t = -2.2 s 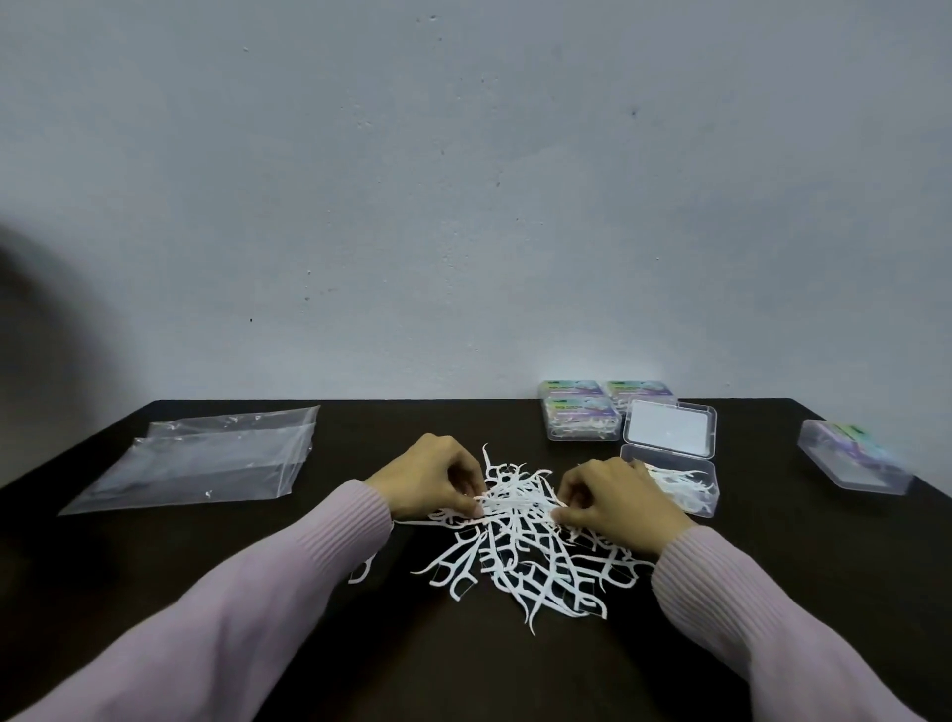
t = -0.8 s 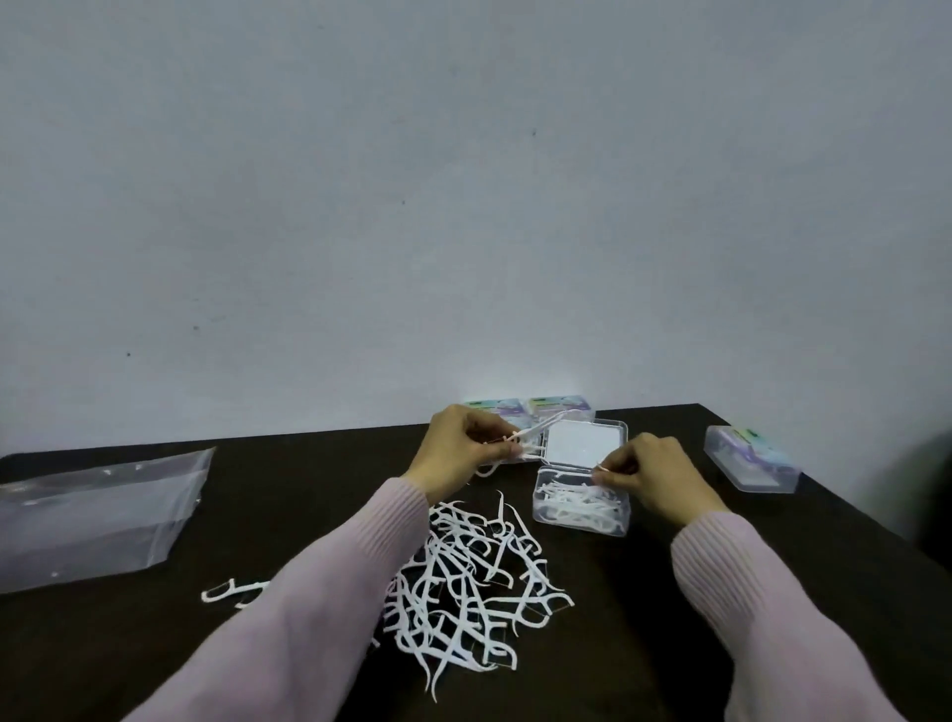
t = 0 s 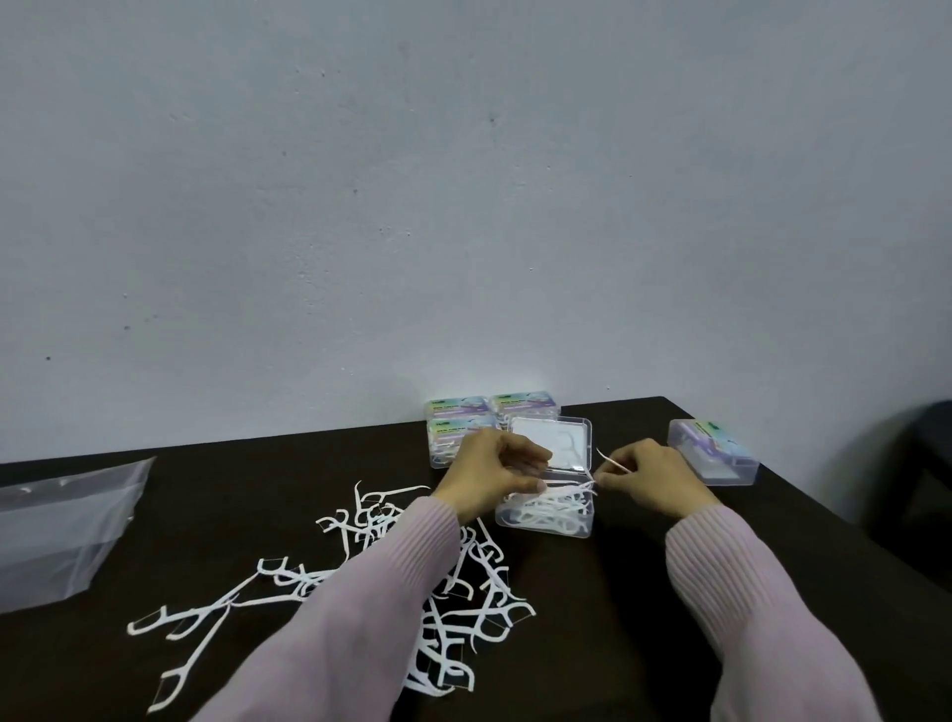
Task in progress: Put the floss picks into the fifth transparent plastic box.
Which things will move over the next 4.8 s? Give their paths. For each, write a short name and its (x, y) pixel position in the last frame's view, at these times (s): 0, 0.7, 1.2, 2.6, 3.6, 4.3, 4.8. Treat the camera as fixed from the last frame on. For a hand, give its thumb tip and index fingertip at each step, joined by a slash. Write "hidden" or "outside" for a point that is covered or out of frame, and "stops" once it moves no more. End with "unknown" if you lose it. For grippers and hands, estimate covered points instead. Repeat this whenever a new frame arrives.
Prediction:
pile of white floss picks: (439, 595) (439, 595) (439, 595) (439, 595) (397, 597) (437, 610) (437, 610)
bunch of white floss picks: (565, 485) (554, 480) (549, 481) (520, 488) hidden hidden hidden
bunch of white floss picks: hidden hidden hidden hidden hidden (354, 550) (370, 512)
bunch of white floss picks: hidden hidden hidden hidden hidden (410, 538) (452, 482)
left hand: (542, 488)/(547, 455) (530, 486)/(534, 464) (544, 491)/(542, 475) (504, 472)/(520, 462) (342, 571)/(359, 505) (344, 557)/(359, 532) (345, 508)/(359, 497)
right hand: (594, 474)/(591, 475) (568, 479)/(568, 466) (563, 472)/(546, 457) (523, 487)/(519, 487) (377, 562)/(401, 504) (407, 528)/(401, 516) (469, 477)/(460, 467)

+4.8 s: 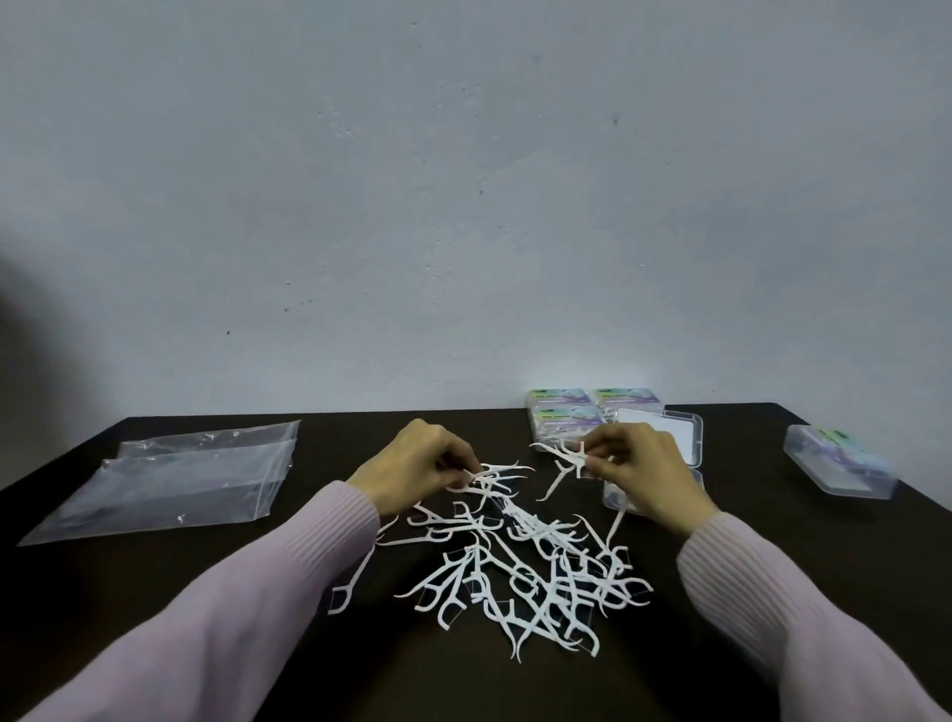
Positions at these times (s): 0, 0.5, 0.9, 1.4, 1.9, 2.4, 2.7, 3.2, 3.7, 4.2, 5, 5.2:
bunch of white floss picks: (491, 479) (582, 435) (642, 443) (647, 467) (647, 462) (644, 467) (638, 477) (644, 471) (645, 465) (636, 475) hidden hidden
bunch of white floss picks: (567, 460) (658, 454) (673, 442) (665, 467) hidden hidden hidden hidden hidden hidden hidden hidden
left hand: (470, 473)/(481, 466) (567, 434)/(573, 426) (637, 441)/(644, 432) (645, 462)/(659, 445) (640, 441)/(647, 437) (633, 447)/(635, 437) (618, 458)/(628, 445) (617, 466)/(633, 452) (611, 450)/(631, 451) (606, 452)/(625, 447) (471, 551)/(481, 496) (475, 544)/(483, 501)
right hand: (583, 458)/(576, 447) (657, 451)/(646, 436) (679, 450)/(669, 427) (678, 479)/(665, 468) (656, 468)/(654, 456) (660, 456)/(659, 453) (650, 476)/(652, 468) (647, 480)/(655, 474) (659, 462)/(644, 445) (650, 463)/(632, 456) (525, 538)/(514, 505) (519, 534)/(511, 514)

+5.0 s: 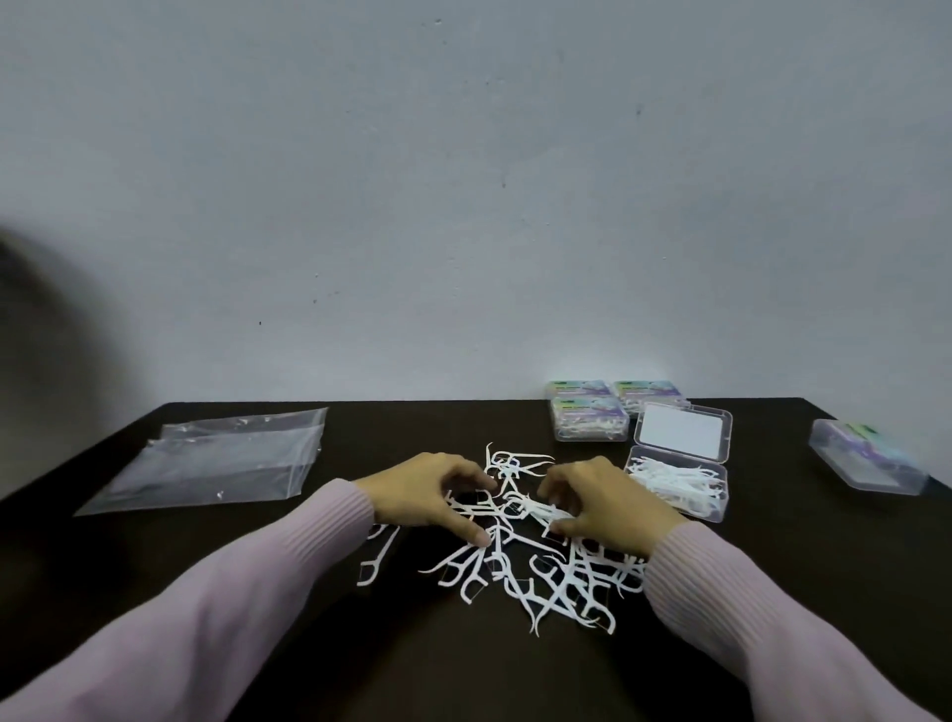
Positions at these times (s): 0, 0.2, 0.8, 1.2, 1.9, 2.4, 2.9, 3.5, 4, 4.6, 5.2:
bunch of white floss picks: hidden (520, 513) (526, 504) (519, 508) (572, 452) (665, 456) (687, 469) (683, 472) (681, 465) (686, 442) (665, 470)
left hand: (491, 533)/(501, 482) (495, 527)/(503, 487) (478, 515)/(489, 488) (478, 511)/(483, 502) (536, 453)/(530, 454) (640, 450)/(635, 448) (673, 465)/(670, 450) (676, 462)/(688, 452) (660, 453)/(671, 446) (669, 437)/(674, 429) (649, 433)/(660, 432)
right hand: (543, 523)/(533, 491) (538, 519)/(530, 499) (562, 493)/(547, 487) (535, 516)/(542, 500) (613, 450)/(611, 442) (691, 460)/(677, 441) (710, 466)/(695, 447) (699, 474)/(697, 465) (706, 473)/(699, 459) (711, 445)/(708, 431) (693, 472)/(683, 465)

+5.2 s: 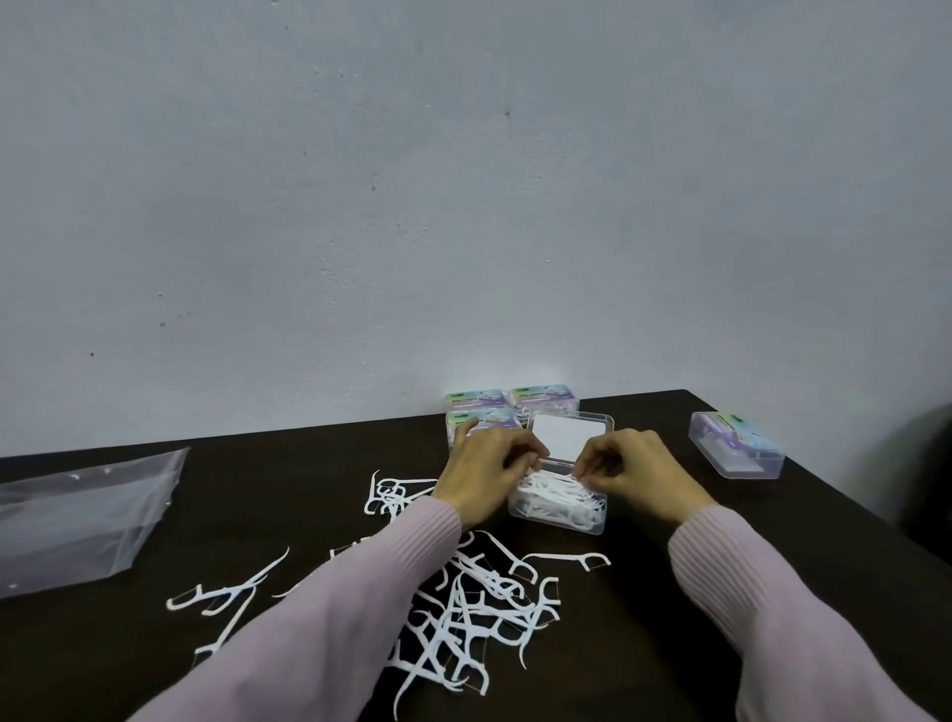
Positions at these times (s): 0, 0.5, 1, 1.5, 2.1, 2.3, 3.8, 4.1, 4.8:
pile of white floss picks: (469, 612) (469, 612) (421, 594) (436, 596) (460, 596) stops
bunch of white floss picks: hidden hidden hidden hidden (436, 563) (448, 547) (565, 461) (546, 470) (555, 478)
left hand: (536, 446)/(548, 442) (457, 515)/(470, 502) (345, 618)/(413, 532) (391, 593)/(420, 550) (409, 583)/(419, 564) (413, 578)/(416, 560) (546, 462)/(551, 452) (521, 434)/(527, 439) (538, 463)/(544, 457)
right hand: (581, 481)/(570, 476) (479, 545)/(481, 515) (435, 628)/(436, 534) (427, 611)/(469, 553) (454, 566)/(468, 560) (461, 540)/(474, 541) (585, 430)/(584, 413) (554, 462)/(545, 450) (642, 508)/(618, 491)

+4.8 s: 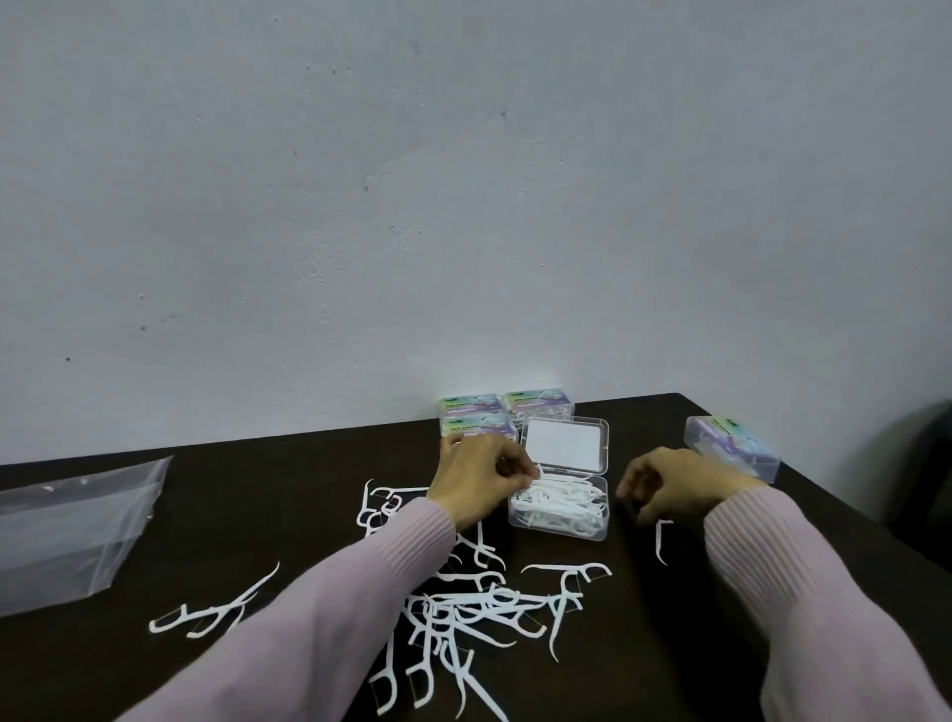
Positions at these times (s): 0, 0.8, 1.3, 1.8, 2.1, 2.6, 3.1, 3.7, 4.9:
pile of white floss picks: (466, 612) (466, 612) (466, 612) (466, 612) (427, 588) (452, 585) (468, 594) stops
single white floss pick: (660, 539) (637, 528) (558, 479) hidden hidden hidden hidden hidden hidden
bunch of white floss picks: hidden hidden hidden hidden hidden (442, 578) (445, 555) (524, 448) (541, 473)
left hand: (536, 470)/(541, 464) (518, 462)/(539, 454) (464, 485)/(485, 485) (388, 578)/(419, 530) (393, 610)/(428, 529) (416, 582)/(435, 556) (414, 569)/(421, 545) (497, 469)/(497, 451) (529, 463)/(538, 451)
right hand: (641, 515)/(616, 498) (639, 526)/(637, 529) (556, 476)/(553, 471) (439, 634)/(446, 529) (452, 615)/(422, 545) (468, 603)/(474, 583) (476, 575)/(476, 561) (548, 452)/(542, 435) (555, 471)/(543, 459)

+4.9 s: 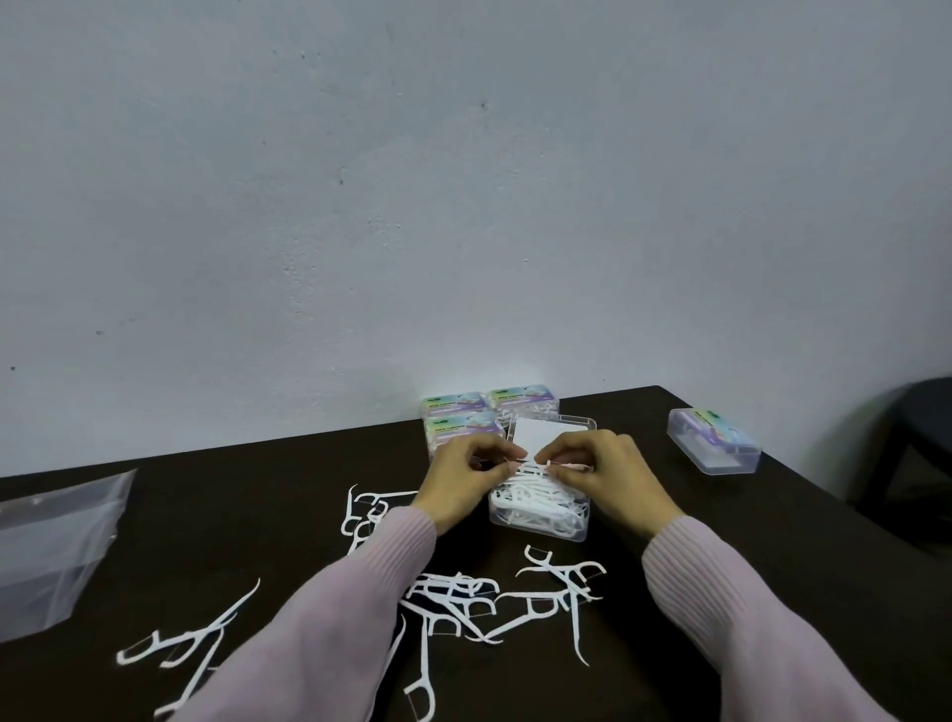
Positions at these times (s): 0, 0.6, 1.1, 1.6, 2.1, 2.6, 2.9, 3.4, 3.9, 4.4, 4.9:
bunch of white floss picks: (531, 472) (553, 482) (547, 482) (541, 480) (542, 476) (541, 482) hidden hidden hidden hidden hidden
left hand: (518, 463)/(528, 450) (527, 459)/(527, 456) (528, 460)/(528, 457) (522, 467)/(531, 460) (497, 460)/(508, 445) (517, 472)/(516, 447) (499, 448)/(501, 429) (501, 435)/(523, 440) (480, 460)/(486, 467) (482, 447)/(482, 454) (489, 459)/(489, 460)
right hand: (546, 470)/(533, 458) (597, 474)/(592, 459) (575, 478)/(574, 465) (557, 492)/(558, 473) (573, 468)/(582, 467) (571, 488)/(586, 478) (575, 454)/(586, 434) (562, 454)/(564, 455) (558, 466)/(563, 450) (562, 457)/(569, 442) (563, 456)/(567, 443)

